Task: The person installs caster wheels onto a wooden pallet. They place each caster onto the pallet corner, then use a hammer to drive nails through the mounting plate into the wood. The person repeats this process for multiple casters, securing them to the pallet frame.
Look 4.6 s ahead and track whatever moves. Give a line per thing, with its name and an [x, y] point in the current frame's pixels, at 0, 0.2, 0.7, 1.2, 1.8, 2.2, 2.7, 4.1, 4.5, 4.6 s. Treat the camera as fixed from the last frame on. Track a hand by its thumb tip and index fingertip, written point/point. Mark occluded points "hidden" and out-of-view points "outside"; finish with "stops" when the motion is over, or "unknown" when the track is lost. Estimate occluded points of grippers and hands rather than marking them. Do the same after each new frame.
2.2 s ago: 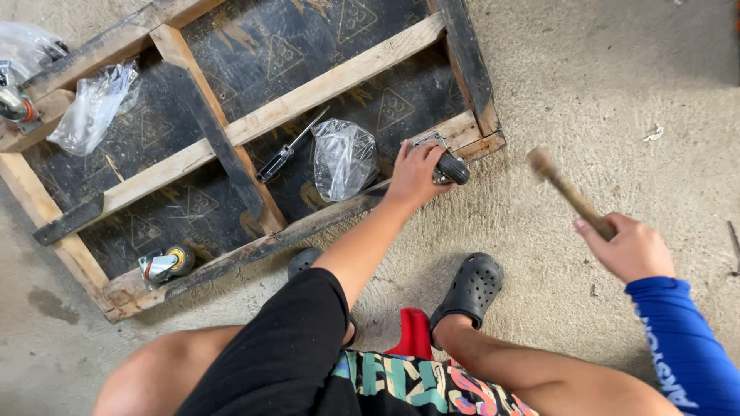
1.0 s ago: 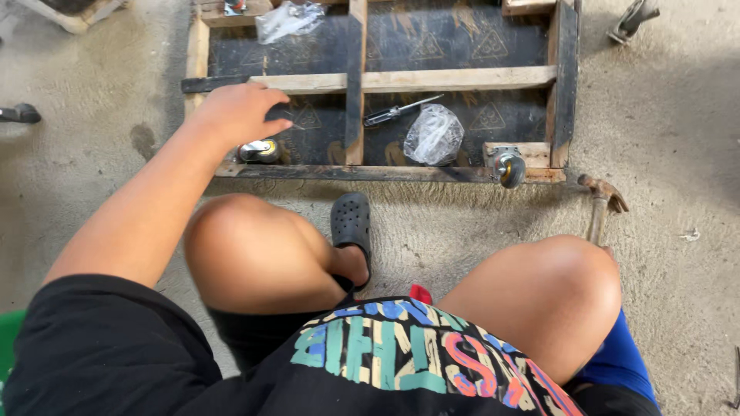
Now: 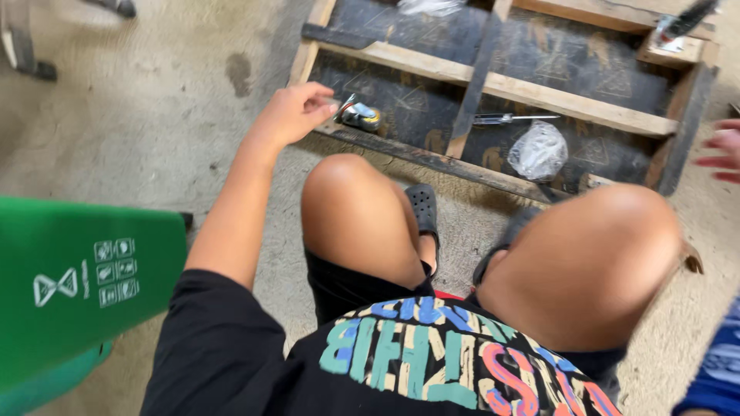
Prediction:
claw hammer with wooden handle: [691, 259] [691, 259] [696, 280] [682, 267] [595, 75] [448, 83] [464, 101] stops
swivel caster wheel with yellow hub: [358, 114] [358, 114] [358, 114] [358, 114] [358, 114] [358, 114] [358, 114] [330, 126] [333, 131] [328, 128]
left hand: [334, 110]/[331, 93] [357, 111]/[353, 92] [376, 131]/[367, 107] [362, 132]/[356, 113] [261, 146]/[250, 125] [255, 146]/[247, 130] [303, 166]/[300, 157] [329, 155]/[326, 120] [322, 143]/[327, 118] [316, 140]/[324, 119]
right hand: [654, 160]/[666, 146] [641, 169]/[644, 157] [645, 280]/[666, 289] [647, 272]/[652, 292] [626, 167]/[650, 165] [469, 96]/[482, 85] [390, 141]/[393, 117] [360, 138]/[369, 139] [359, 145]/[360, 133] [353, 145]/[354, 128]

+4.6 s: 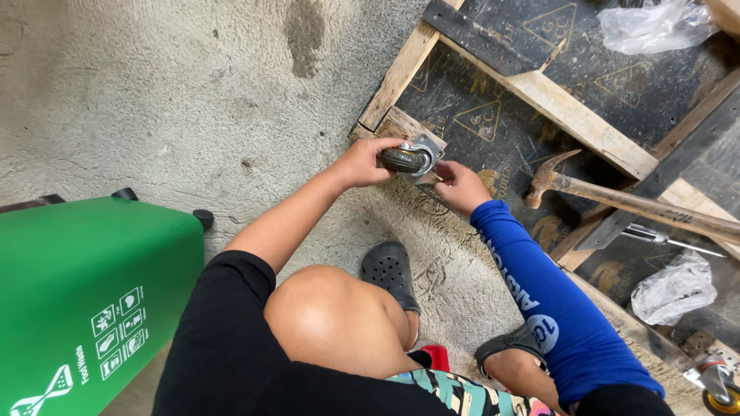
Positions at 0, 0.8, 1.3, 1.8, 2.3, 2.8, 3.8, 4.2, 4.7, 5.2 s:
swivel caster wheel with yellow hub: [410, 158] [402, 161] [404, 159] [408, 150] [397, 149] [407, 164] [399, 155] stops
swivel caster wheel with yellow hub: [717, 385] [717, 385] [717, 385] [717, 385] [717, 385] [717, 385] [689, 370] [696, 376] [709, 376] [719, 381]
left hand: [392, 173]/[410, 144] [388, 176]/[401, 144] [388, 177]/[400, 140] [384, 148]/[401, 124] [373, 150]/[391, 115] [416, 172]/[443, 141] [493, 303]/[504, 281] [496, 305]/[506, 283] [484, 283]/[495, 261] [341, 167]/[345, 130]
right hand: [435, 182]/[440, 152] [413, 189]/[437, 137] [412, 190]/[439, 138] [417, 194]/[440, 135] [452, 245]/[471, 203] [731, 359]/outside [725, 412]/[697, 369] [725, 409]/[715, 379] [704, 389]/outside [669, 334]/[663, 319]

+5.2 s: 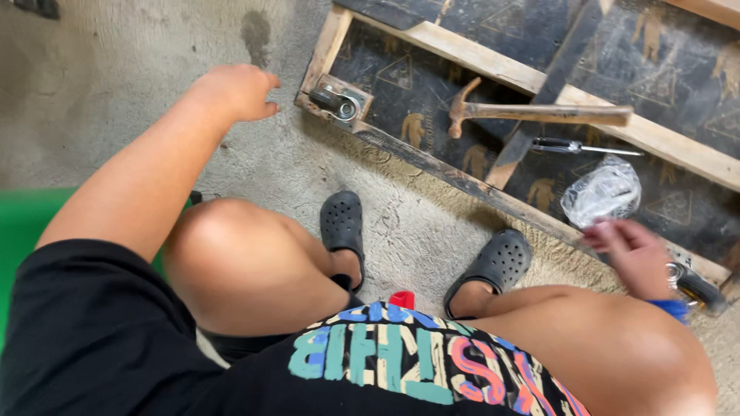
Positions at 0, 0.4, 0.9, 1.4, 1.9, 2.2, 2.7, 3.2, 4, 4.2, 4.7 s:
swivel caster wheel with yellow hub: [335, 103] [339, 105] [345, 115] [360, 122] [359, 123] [361, 127] [359, 128] [355, 125] stops
left hand: [277, 112]/[279, 85] [320, 124]/[329, 85] [332, 129]/[332, 110] [347, 176]/[347, 163] [345, 143]/[352, 103] [346, 140]/[362, 94] [345, 130]/[366, 93] [346, 126]/[366, 93] [340, 134]/[364, 95] [340, 136]/[363, 91] [344, 150]/[347, 109]
right hand: [602, 231]/[599, 222] [559, 194]/[574, 179] [396, 181]/[406, 176] [383, 178]/[393, 178] [348, 147]/[363, 105] [359, 156]/[370, 115] [383, 152]/[393, 126] [387, 161]/[397, 138] [391, 165]/[401, 144] [391, 164]/[401, 143] [373, 164]/[373, 127]

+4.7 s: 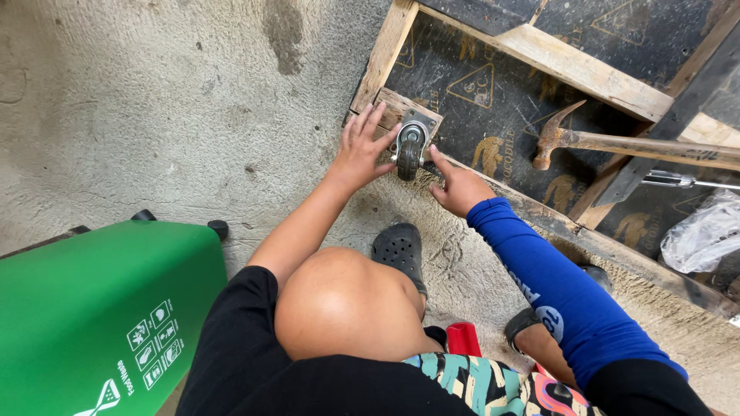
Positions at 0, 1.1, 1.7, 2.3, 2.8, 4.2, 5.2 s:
clear plastic bag of nails: [703, 233] [703, 233] [703, 233] [704, 226] [702, 229] [720, 235] [720, 235]
thin metal nail: hidden hidden hidden hidden hidden [468, 143] [414, 106]
left hand: [395, 169]/[401, 123] [387, 164]/[398, 126] [375, 171]/[384, 125] [366, 168]/[380, 124] [396, 183]/[413, 137] [436, 156]/[436, 137] [417, 108]/[416, 103]
right hand: [433, 189]/[432, 144] [511, 183]/[514, 170] [730, 253]/[735, 248] [698, 256]/[700, 255] [710, 253]/[710, 254] [490, 151]/[486, 149] [594, 154]/[612, 144]

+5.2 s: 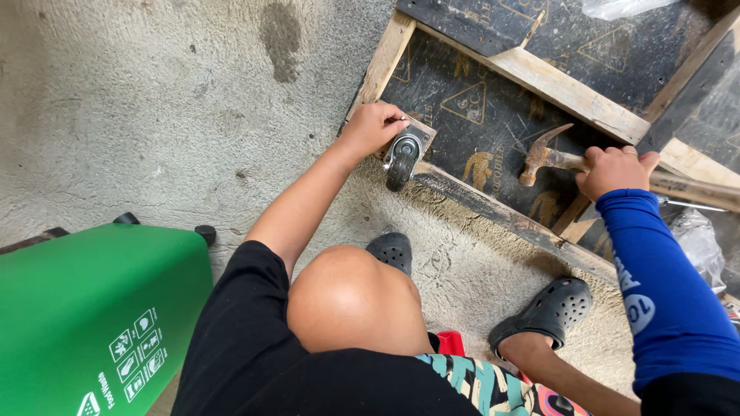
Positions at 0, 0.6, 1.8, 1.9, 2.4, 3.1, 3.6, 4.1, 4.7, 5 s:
claw hammer with wooden handle: [624, 174] [524, 193] [458, 161] [462, 164] [499, 131] [460, 163] [465, 165] [472, 164] [473, 150] [463, 166]
left hand: [410, 122]/[408, 117] [413, 125]/[411, 120] [416, 127]/[415, 118] [417, 125]/[414, 117] [409, 129]/[399, 115] [417, 176]/[402, 146] [417, 176]/[400, 159] stops
right hand: [575, 172]/[592, 163] [498, 178]/[505, 170] [444, 162]/[459, 154] [446, 162]/[461, 146] [482, 151]/[491, 137] [460, 171]/[469, 183] [464, 171]/[460, 184] [466, 170]/[462, 183] [476, 162]/[470, 173] [463, 158]/[463, 174]

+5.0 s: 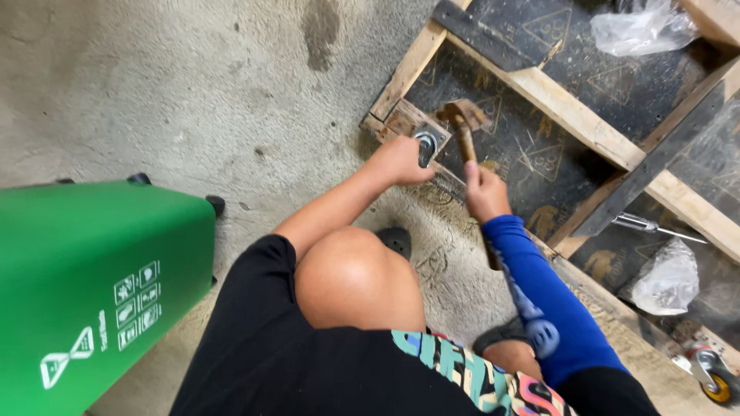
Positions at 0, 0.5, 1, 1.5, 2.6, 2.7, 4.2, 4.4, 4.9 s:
claw hammer with wooden handle: [473, 171] [483, 164] [477, 180] [480, 176] [489, 160] [496, 170] [543, 131] [550, 109] [551, 102]
swivel caster wheel with yellow hub: [425, 146] [426, 145] [426, 149] [427, 148] [426, 147] [426, 147] [378, 179] stops
left hand: [429, 173]/[411, 162] [428, 173]/[411, 160] [432, 177]/[412, 141] [430, 175]/[410, 162] [427, 176]/[411, 170] [427, 176]/[409, 171] [372, 205]/[361, 188] [378, 203]/[365, 185] [376, 202]/[365, 183]
right hand: [473, 165]/[470, 182] [482, 170]/[476, 183] [479, 185]/[483, 195] [481, 177]/[484, 198] [485, 173]/[483, 173] [483, 174]/[480, 172] [501, 165]/[523, 143] [504, 143]/[531, 120] [507, 148]/[527, 117]

